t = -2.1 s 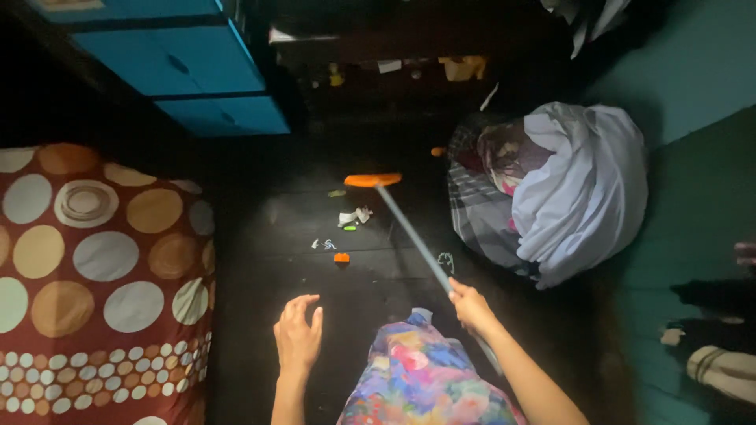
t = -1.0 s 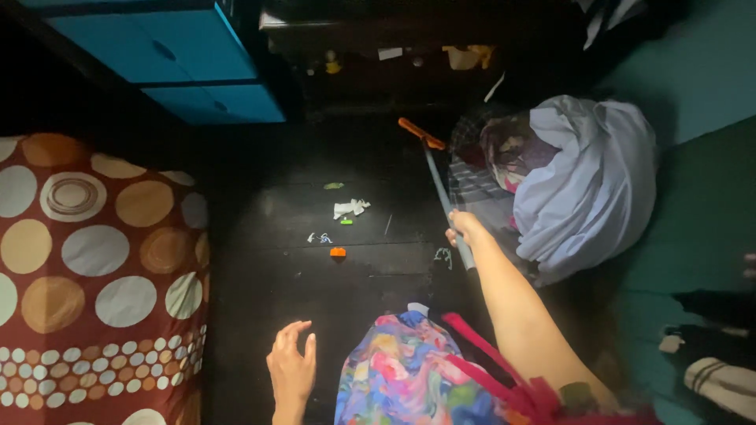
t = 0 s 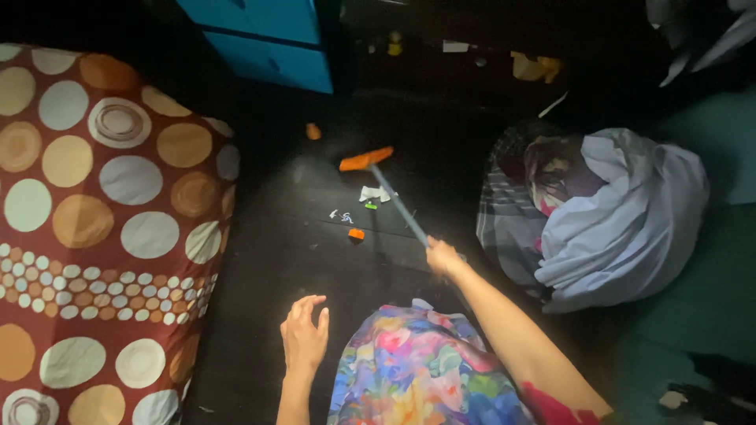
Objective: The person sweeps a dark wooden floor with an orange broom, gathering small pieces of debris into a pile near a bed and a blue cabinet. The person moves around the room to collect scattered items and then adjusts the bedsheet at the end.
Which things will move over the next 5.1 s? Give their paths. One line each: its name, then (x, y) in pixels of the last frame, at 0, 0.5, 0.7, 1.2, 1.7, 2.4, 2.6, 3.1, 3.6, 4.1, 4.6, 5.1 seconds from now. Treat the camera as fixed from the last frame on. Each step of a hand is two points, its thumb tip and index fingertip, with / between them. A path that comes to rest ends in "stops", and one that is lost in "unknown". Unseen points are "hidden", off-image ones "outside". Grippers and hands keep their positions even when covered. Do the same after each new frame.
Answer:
orange broom with gray handle: (398, 204) (398, 249) (407, 227) (422, 307) (300, 212) (363, 255) (306, 188) (309, 195) (429, 295) (325, 277) (392, 366) outside
round orange plastic piece: (313, 131) (247, 131) (247, 131) (247, 131) (247, 131) (247, 131) (247, 131) (299, 197) (352, 264) (390, 297) stops
small green plastic piece: (371, 207) (369, 229) (356, 210) (361, 270) (371, 265) (378, 261) stops
crumpled white paper: (374, 194) (363, 220) (362, 217) (357, 260) (369, 249) (379, 240) stops
wavy black string: hidden hidden hidden hidden hidden hidden hidden hidden hidden hidden (301, 378) (341, 364)
left hand: (324, 313)/(324, 301) (308, 325)/(307, 312) (304, 336)/(304, 324) (285, 331)/(284, 319) (252, 385)/(248, 372) (266, 367)/(264, 355) (271, 378)/(269, 367) (272, 403)/(269, 392) (306, 385)/(304, 373) outside/(333, 419) outside outside
right hand: (430, 250)/(424, 240) (448, 309)/(441, 290) (426, 264)/(426, 251) (454, 357)/(449, 335) (332, 250)/(325, 233) (445, 315)/(436, 293) (352, 234)/(356, 230) (356, 230)/(348, 213) (515, 344)/(502, 329) (392, 307)/(374, 295) (492, 402)/(464, 382) outside

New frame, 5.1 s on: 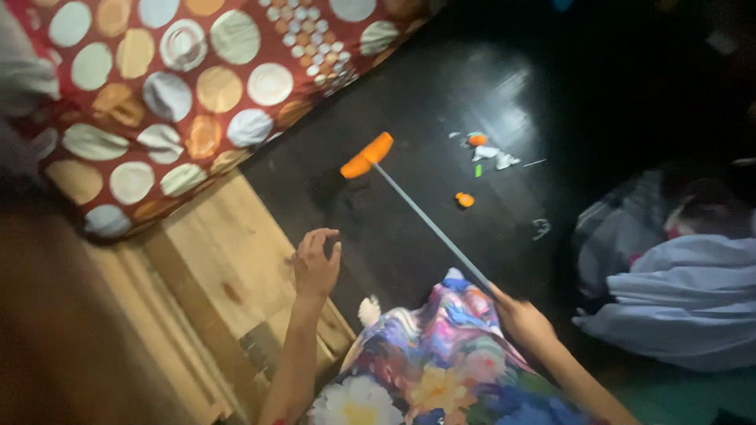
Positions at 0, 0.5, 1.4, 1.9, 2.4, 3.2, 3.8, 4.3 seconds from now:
orange broom with gray handle: (433, 227) (366, 234) (281, 268) (275, 272) (448, 238) (510, 293) (571, 239) (563, 368)
small green plastic piece: (478, 170) (478, 170) (478, 170) (478, 170) (478, 170) (476, 220) (482, 304) (482, 304)
crumpled white paper: (493, 155) (493, 155) (493, 155) (493, 155) (493, 155) (510, 226) (552, 261) (583, 311)
wavy black string: (393, 213) (427, 231) stops
left hand: (337, 245)/(336, 236) (296, 291)/(294, 276) (263, 343)/(259, 328) (149, 366)/(145, 353) (204, 320)/(203, 309) (348, 292)/(350, 280) (385, 289)/(390, 278) (406, 275)/(410, 264)
right hand: (497, 306)/(491, 286) (428, 291)/(416, 273) (360, 312)/(344, 296) (350, 303)/(352, 302) (496, 321)/(496, 303) (530, 389)/(529, 368) (564, 300)/(565, 285) outside

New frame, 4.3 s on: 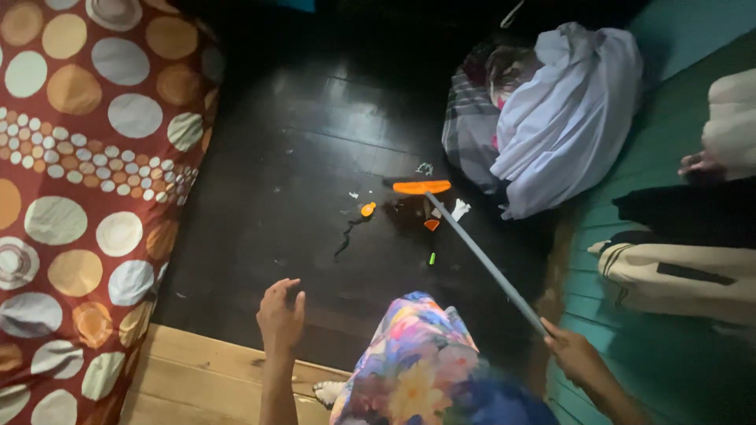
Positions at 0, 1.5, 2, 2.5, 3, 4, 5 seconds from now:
orange broom with gray handle: (484, 260) (375, 240) (486, 294) (408, 332) (446, 334) (543, 383) (521, 398)
round orange plastic piece: (367, 209) (367, 209) (450, 221) (521, 413) stops
crumpled white paper: (459, 209) (459, 216) (461, 219) (496, 255) (496, 255) (549, 340) (543, 378)
wavy black string: (347, 236) (347, 236) (375, 255) (440, 298) stops
left hand: (300, 294)/(298, 283) (291, 324)/(288, 313) (290, 339)/(287, 326) (274, 415)/(273, 402) outside/(297, 421) (316, 423)/(316, 408) outside/(364, 417)
right hand: (549, 336)/(541, 321) (436, 279)/(428, 270) (571, 366)/(555, 342) (477, 384)/(463, 368) (507, 411)/(500, 387) outside outside

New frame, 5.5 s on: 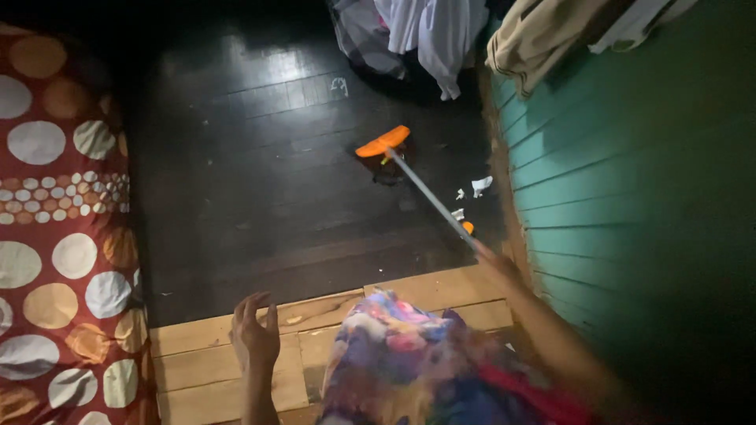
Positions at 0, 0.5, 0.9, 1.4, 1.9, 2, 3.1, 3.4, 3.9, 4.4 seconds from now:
orange broom with gray handle: (433, 201) (504, 229) (538, 290) (486, 250) (551, 308) (555, 310) (524, 321) (519, 359) (538, 345) (542, 329)
round orange plastic piece: (468, 227) (468, 227) (496, 235) (514, 269) (514, 269) (514, 269) (495, 284) hidden hidden hidden
red-orange plastic cap: hidden (479, 203) (494, 222) (517, 251) hidden hidden (493, 269) (494, 277) (496, 291) (499, 307)
small green plastic piece: (382, 161) (382, 161) (483, 231) (509, 244) hidden hidden (480, 296) (480, 312) (500, 353) (500, 353)
crumpled white paper: (481, 185) (495, 187) (516, 215) (545, 255) (545, 255) (545, 255) (512, 264) (510, 282) (499, 271) (496, 276)
wavy black string: (386, 178) (418, 204) (418, 204) hidden hidden hidden (439, 261) (439, 270) hidden hidden
left hand: (272, 307)/(271, 296) (346, 275)/(343, 262) (417, 274)/(417, 259) (438, 294)/(436, 281) (440, 314)/(439, 300) (442, 311)/(439, 300) (435, 354)/(437, 340) (409, 381)/(409, 367) (397, 391)/(397, 378) (412, 361)/(411, 349)
right hand: (479, 255)/(474, 241) (551, 313)/(551, 298) (584, 388)/(584, 370) (535, 325)/(524, 290) (608, 395)/(603, 379) (618, 405)/(613, 391) (558, 406)/(558, 392) outside outside/(594, 416) (623, 394)/(612, 380)

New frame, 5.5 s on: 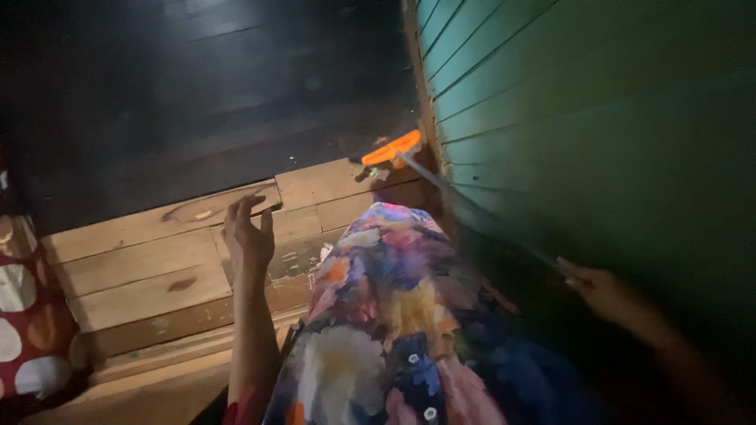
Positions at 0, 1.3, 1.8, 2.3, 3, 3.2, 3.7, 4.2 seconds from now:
orange broom with gray handle: (472, 207) (477, 187) (393, 178) (350, 166) (79, 264) (157, 231) (347, 168) (248, 120)
left hand: (265, 213)/(265, 200) (263, 213)/(259, 200) (240, 251)/(234, 239) (214, 294)/(205, 282) (90, 380)/(78, 373) (89, 370)/(78, 364) (68, 313)/(54, 304) (54, 297)/(38, 287)
right hand: (569, 279)/(563, 279) (560, 237)/(552, 221) (488, 202)/(481, 184) (440, 174)/(447, 170) (150, 249)/(146, 247) (247, 226)/(246, 215) (426, 178)/(445, 198) (316, 117)/(352, 171)

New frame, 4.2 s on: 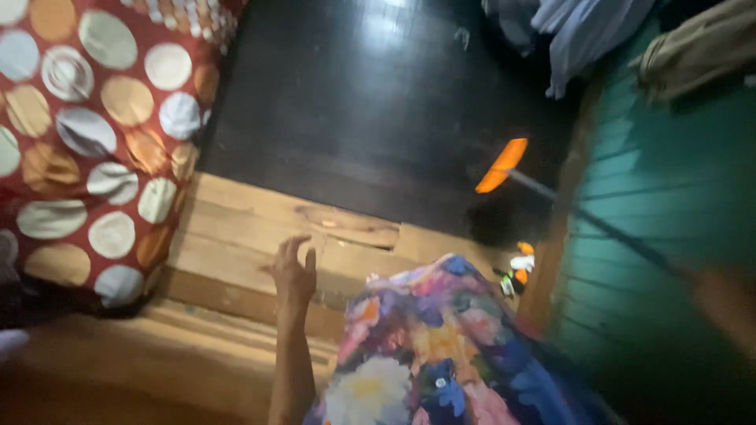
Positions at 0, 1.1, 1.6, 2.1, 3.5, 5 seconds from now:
orange broom with gray handle: (591, 220) (550, 94) (666, 77) outside outside outside
left hand: (311, 251)/(309, 238) (367, 63)/(367, 49) outside outside outside outside
right hand: (690, 255)/(696, 304) (625, 122)/(613, 122) (726, 82)/(718, 88) (562, 11)/outside outside outside

